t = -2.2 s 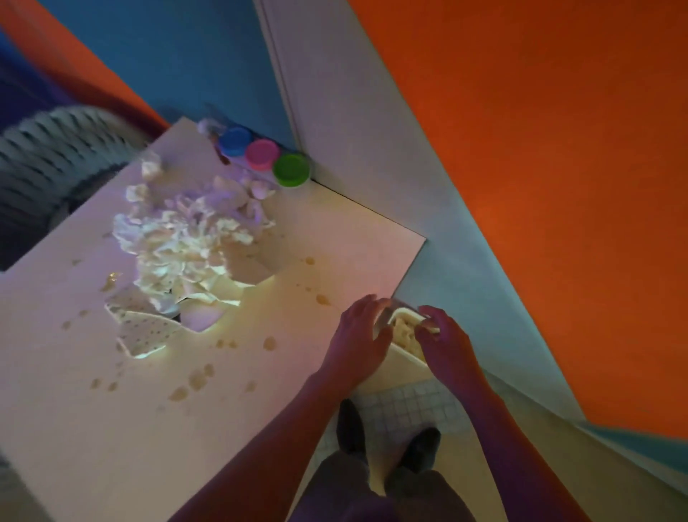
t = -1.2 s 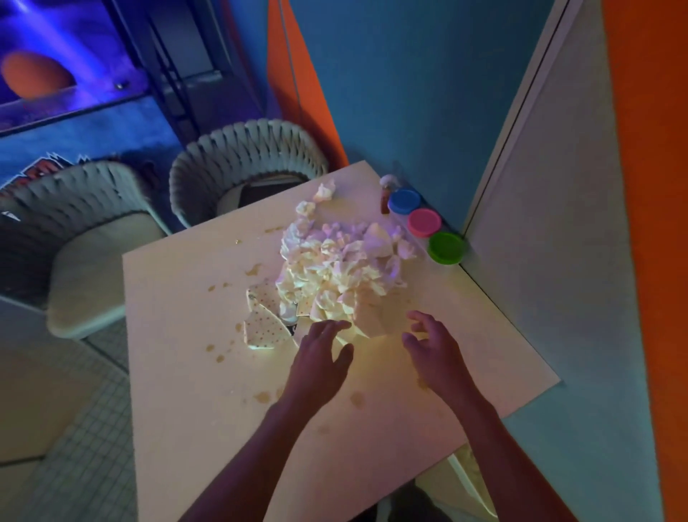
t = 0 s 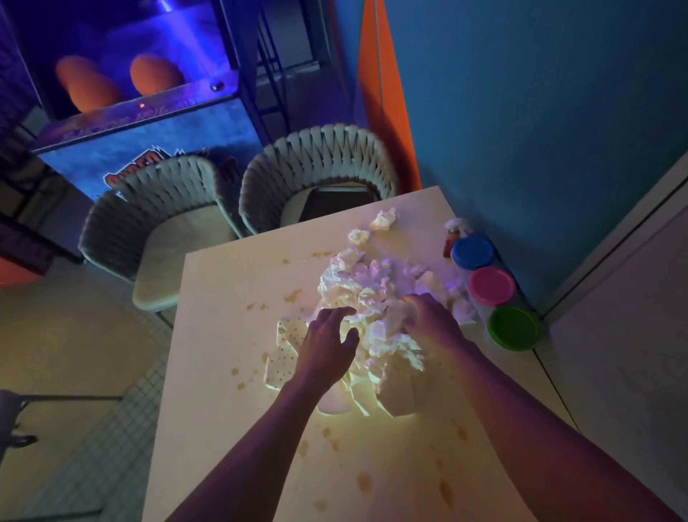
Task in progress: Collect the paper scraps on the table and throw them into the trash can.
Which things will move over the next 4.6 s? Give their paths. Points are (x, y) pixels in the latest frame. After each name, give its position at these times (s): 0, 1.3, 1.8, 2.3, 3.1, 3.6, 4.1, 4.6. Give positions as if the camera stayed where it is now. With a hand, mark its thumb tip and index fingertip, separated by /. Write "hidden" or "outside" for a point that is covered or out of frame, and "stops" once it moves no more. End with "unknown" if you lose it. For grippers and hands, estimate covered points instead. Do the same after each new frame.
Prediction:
small wad of crumpled white paper: (385, 321) (353, 330) (299, 346) (307, 338) (337, 331) (293, 315) (307, 354) (323, 357)
left hand: (355, 330)/(355, 309) (309, 325)/(314, 331) (285, 342)/(283, 334) (290, 326)/(295, 312) (353, 349)/(345, 351) (301, 325)/(309, 325) (294, 376)/(307, 331) (319, 373)/(322, 379)
right hand: (406, 321)/(403, 298) (392, 341)/(388, 308) (352, 348)/(346, 316) (352, 371)/(343, 360) (345, 327)/(332, 310) (323, 327)/(323, 320) (324, 349)/(315, 338) (337, 331)/(333, 332)

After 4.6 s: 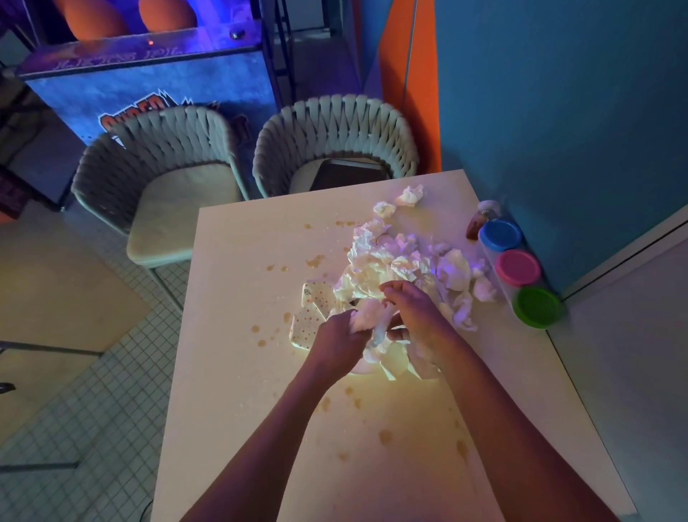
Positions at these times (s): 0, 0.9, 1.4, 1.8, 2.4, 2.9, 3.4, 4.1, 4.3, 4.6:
small wad of crumpled white paper: (369, 315) (329, 330) hidden hidden hidden (396, 335) (407, 334) (422, 333) (426, 344) (429, 347)
small bunch of white paper scraps: hidden hidden hidden hidden (443, 347) (439, 355) (497, 371) (465, 366) (463, 372) (486, 358)
left hand: (366, 329)/(366, 336) (349, 331)/(331, 344) (336, 343)/(320, 376) (334, 356)/(359, 334) (379, 336)/(388, 322) (391, 336)/(393, 333) (437, 335)/(424, 308) (423, 345)/(423, 323) (425, 351)/(432, 344) (470, 353)/(451, 350)
right hand: (386, 292)/(379, 293) (367, 346)/(371, 315) (393, 343)/(379, 322) (425, 307)/(417, 309) (432, 359)/(446, 333) (440, 357)/(441, 354) (501, 348)/(490, 364) (452, 372)/(464, 355) (465, 382)/(466, 364) (488, 363)/(485, 364)

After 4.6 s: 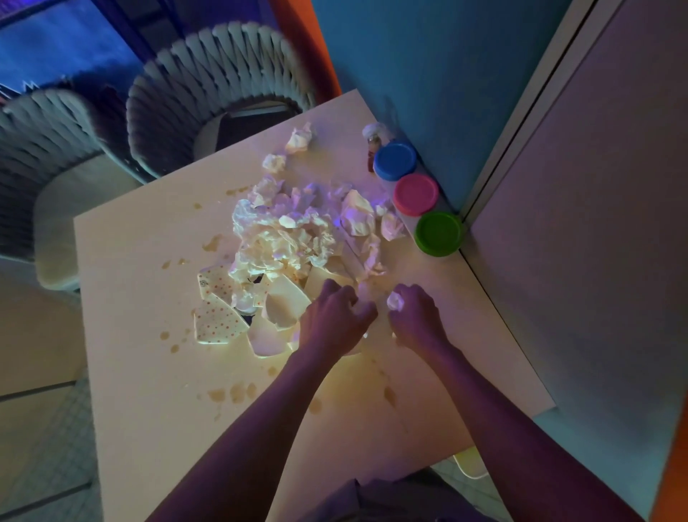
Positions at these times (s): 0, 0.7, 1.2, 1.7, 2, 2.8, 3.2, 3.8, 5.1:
small wad of crumpled white paper: (331, 310) (341, 315) (348, 318) hidden hidden (333, 353) (332, 396) (415, 521) outside
small bunch of white paper scraps: (396, 302) (376, 265) (389, 273) (377, 296) (373, 303) (394, 368) (394, 451) outside outside
left hand: (371, 305)/(356, 306) (355, 320)/(357, 304) (340, 334)/(345, 315) (355, 351)/(367, 323) (361, 358)/(364, 343) (352, 362)/(338, 376) (338, 408)/(326, 431) outside outside
right hand: (398, 307)/(396, 309) (381, 274)/(370, 245) (383, 280)/(393, 267) (361, 310)/(382, 287) (375, 308)/(376, 291) (374, 352)/(383, 356) (396, 395)/(381, 422) outside outside

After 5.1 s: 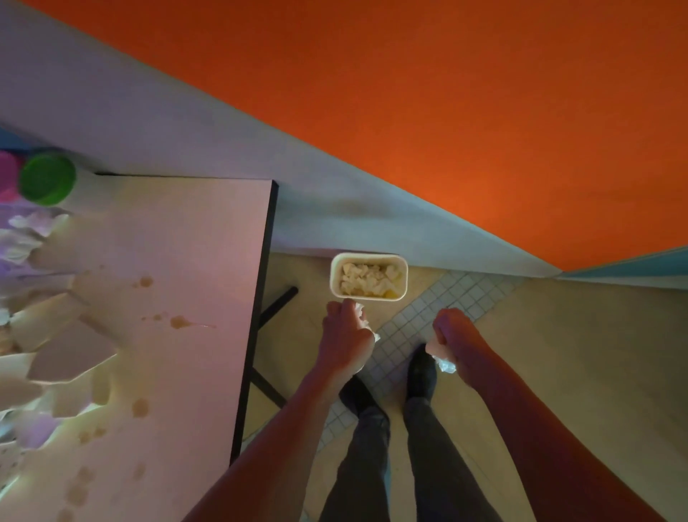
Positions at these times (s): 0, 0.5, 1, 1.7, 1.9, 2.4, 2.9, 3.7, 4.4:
small wad of crumpled white paper: (363, 321) (358, 310) (360, 271) (358, 280) (358, 280) (358, 280) hidden hidden hidden
small bunch of white paper scraps: (442, 355) (399, 323) (384, 279) (375, 286) (375, 286) (375, 286) hidden hidden hidden
left hand: (367, 332)/(362, 312) (363, 315)/(355, 303) (360, 277)/(353, 267) (366, 295)/(353, 282) (365, 304)/(351, 287) (338, 350)/(318, 310) (144, 434)/(113, 403) outside outside
right hand: (436, 328)/(436, 326) (402, 321)/(398, 306) (381, 286)/(383, 268) (383, 303)/(388, 281) (384, 312)/(389, 289) (354, 333)/(355, 301) (216, 368)/(206, 337) (32, 346)/(13, 322) outside

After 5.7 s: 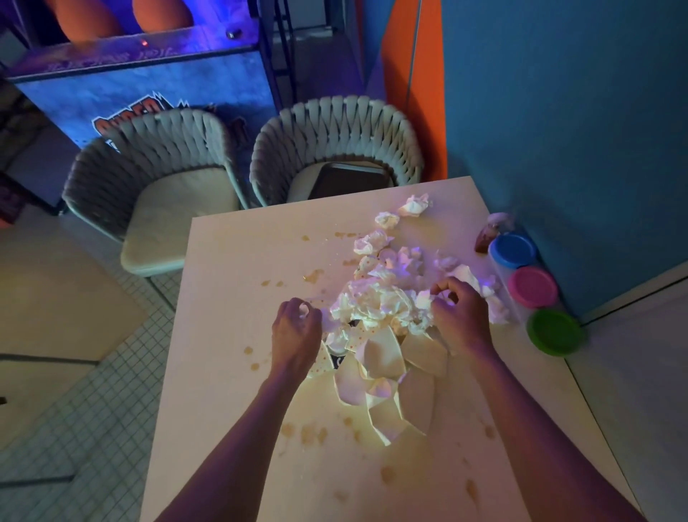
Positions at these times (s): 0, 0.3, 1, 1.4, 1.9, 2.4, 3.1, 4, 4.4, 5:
bunch of crumpled white tissues: (304, 310) (310, 334) (340, 333) (331, 338) (349, 308) (322, 332) (361, 309) (354, 299) (368, 295) (363, 296)
bunch of crumpled white paper scraps: (429, 299) (442, 332) (440, 360) (426, 322) (437, 331) (447, 325) (432, 316) (420, 328) (411, 335) (411, 334)
left hand: (315, 310)/(318, 317) (308, 348)/(317, 333) (340, 333)/(342, 329) (325, 345)/(345, 330) (343, 317)/(347, 295) (327, 332)/(323, 330) (373, 317)/(352, 304) (339, 311)/(347, 278) (357, 306)/(357, 282) (361, 307)/(347, 287)
right hand: (438, 303)/(430, 297) (459, 340)/(434, 323) (431, 338)/(439, 341) (414, 324)/(427, 303) (447, 325)/(447, 328) (450, 319)/(458, 320) (435, 314)/(435, 310) (413, 325)/(421, 296) (409, 320)/(419, 292) (414, 314)/(425, 320)

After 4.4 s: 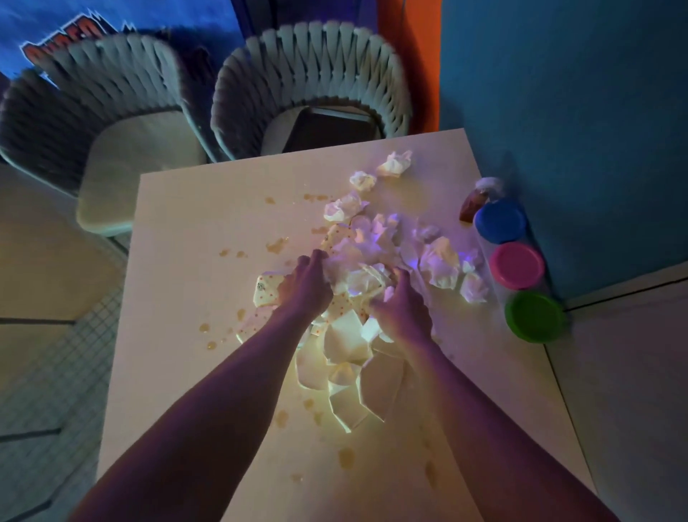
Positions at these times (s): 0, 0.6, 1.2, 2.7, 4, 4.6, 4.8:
bunch of crumpled white tissues: (335, 270) (330, 271) (326, 278) (304, 300) (350, 350) (394, 356) (402, 364)
bunch of crumpled white paper scraps: (378, 317) (377, 318) (392, 324) (364, 312) (429, 358) (438, 407) (449, 410)
left hand: (322, 282)/(323, 256) (327, 284)/(313, 260) (311, 277)/(302, 280) (288, 321)/(292, 289) (312, 331)/(327, 324) (400, 359)/(378, 352) (409, 375)/(399, 366)
right hand: (377, 302)/(390, 269) (382, 295)/(393, 304) (403, 305)/(396, 297) (347, 297)/(370, 276) (432, 338)/(424, 333) (436, 388)/(420, 386) (443, 386)/(421, 382)

